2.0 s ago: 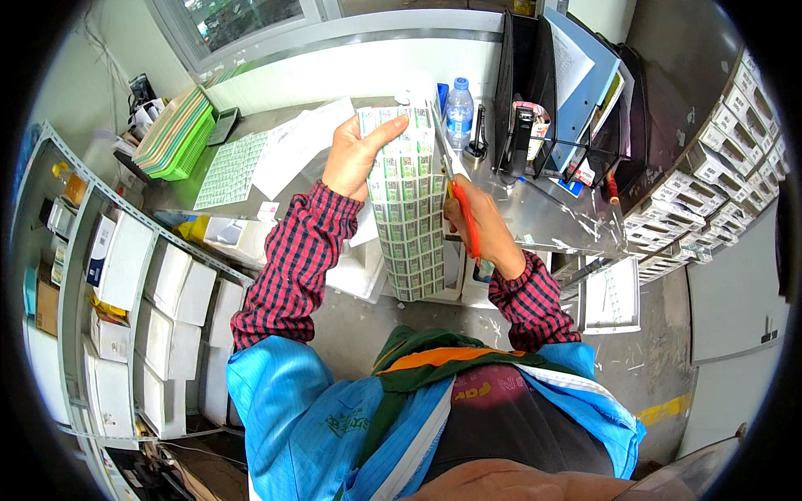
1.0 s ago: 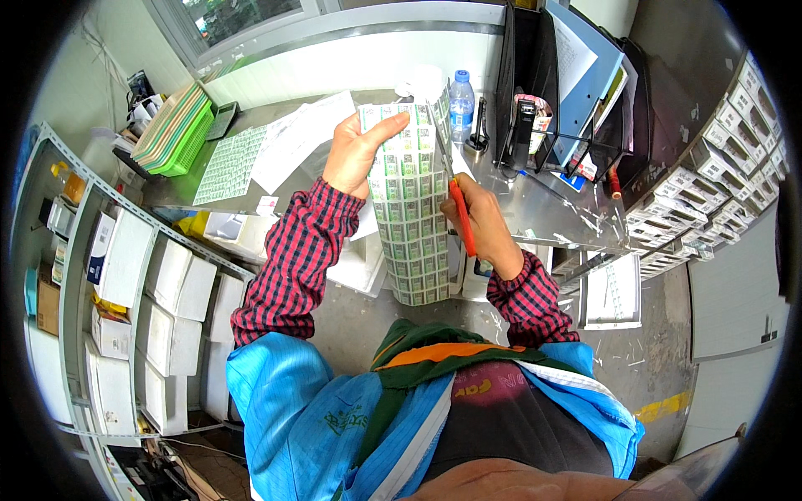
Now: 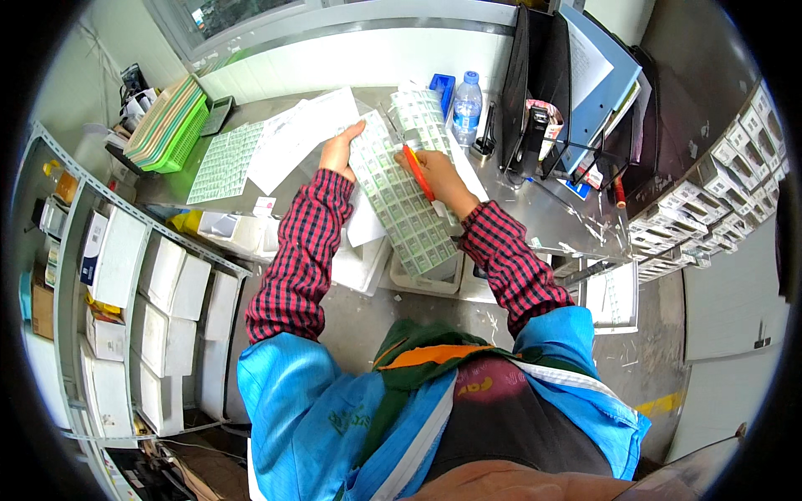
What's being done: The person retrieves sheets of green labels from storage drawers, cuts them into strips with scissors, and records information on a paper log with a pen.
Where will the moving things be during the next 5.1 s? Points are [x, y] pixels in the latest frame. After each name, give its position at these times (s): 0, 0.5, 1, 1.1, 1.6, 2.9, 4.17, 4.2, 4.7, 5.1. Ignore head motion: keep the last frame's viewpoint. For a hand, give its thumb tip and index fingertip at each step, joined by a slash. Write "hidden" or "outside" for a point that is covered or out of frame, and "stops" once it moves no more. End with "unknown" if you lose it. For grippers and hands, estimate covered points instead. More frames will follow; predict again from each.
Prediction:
red and yellow handled scissors: [406, 149] [496, 205] [530, 214] stops
green label sheet: [399, 198] [343, 276] [372, 286] [378, 284] [388, 292] [399, 266] [380, 281] [379, 280] [390, 304] [393, 329]
green label sheet: [429, 128] [453, 157] [440, 172] [440, 172] [439, 172] [441, 172] [597, 337] [595, 335] [606, 296] [599, 292]
left hand: [363, 123]/[372, 122] [279, 236]/[289, 227] [332, 256]/[347, 243] [343, 263]/[359, 249] [355, 275]/[371, 260] [387, 264]/[394, 256] [364, 267]/[374, 259] [365, 266]/[374, 259] [370, 289]/[374, 276] [371, 324]/[371, 310]
right hand: [401, 159]/[410, 172] [485, 219]/[491, 222] [535, 221]/[548, 208] [502, 227]/[517, 203] [451, 225]/[456, 214] [458, 219]/[464, 215] [582, 374]/[582, 372] [582, 372]/[581, 370] [602, 326]/[593, 339] [586, 274]/[583, 277]

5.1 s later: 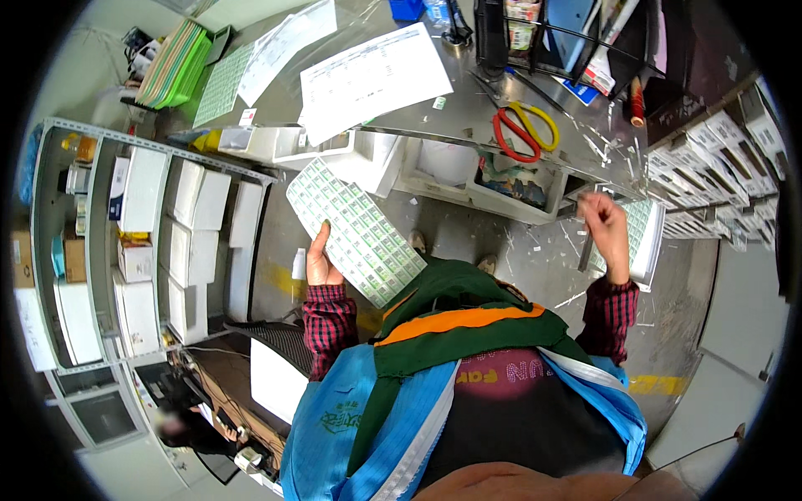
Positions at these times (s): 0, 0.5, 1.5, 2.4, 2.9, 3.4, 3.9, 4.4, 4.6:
green label sheet: [353, 232] [306, 211] [356, 65] [385, 93] [386, 94] [386, 94] [386, 89] [244, 19] [191, 60]
pen with blue cap: [536, 91] [536, 91] [553, 107] [421, 67] [420, 69] [423, 72] [437, 59] [451, 56] [445, 57]
left hand: [326, 225]/[334, 212] [274, 215]/[275, 203] [333, 62]/[335, 47] [370, 116]/[374, 102] [370, 115]/[374, 103] [370, 115]/[373, 102] [369, 113]/[375, 101] [228, 48]/[220, 41] [177, 58]/[168, 54]
right hand: [586, 202]/[584, 205] [577, 120]/[571, 102] [538, 92]/[535, 93] [400, 86]/[404, 84] [399, 89]/[403, 87] [402, 89]/[405, 87] [417, 69]/[419, 69] [436, 45]/[434, 54] [427, 50]/[426, 59]

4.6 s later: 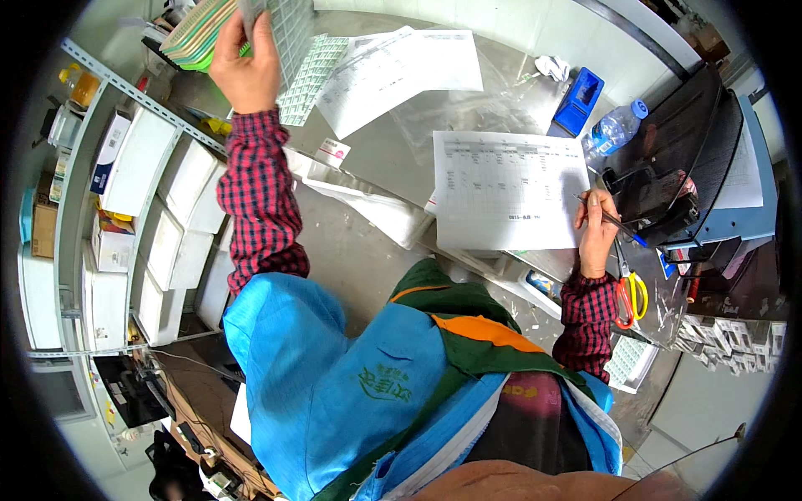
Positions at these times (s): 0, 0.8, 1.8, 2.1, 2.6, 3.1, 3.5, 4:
green label sheet: [283, 31] [303, 65] [292, 86] stops
pen with blue cap: [615, 222] [631, 280] [651, 339] [648, 340] [640, 325] [596, 371] [583, 392] [596, 373]
left hand: [271, 19]/[257, 5] [303, 43]/[293, 32] [530, 212]/[533, 203] [526, 212]/[531, 201] [516, 206]/[527, 196] [554, 311]/[571, 298] [618, 297]/[626, 286] [623, 296]/[627, 286]
right hand: [595, 195]/[585, 199] [625, 240]/[613, 232] [663, 309]/[660, 302] [660, 308]/[657, 303] [654, 300]/[653, 296] [608, 362]/[597, 347] [585, 387]/[584, 378] [598, 367]/[594, 360]

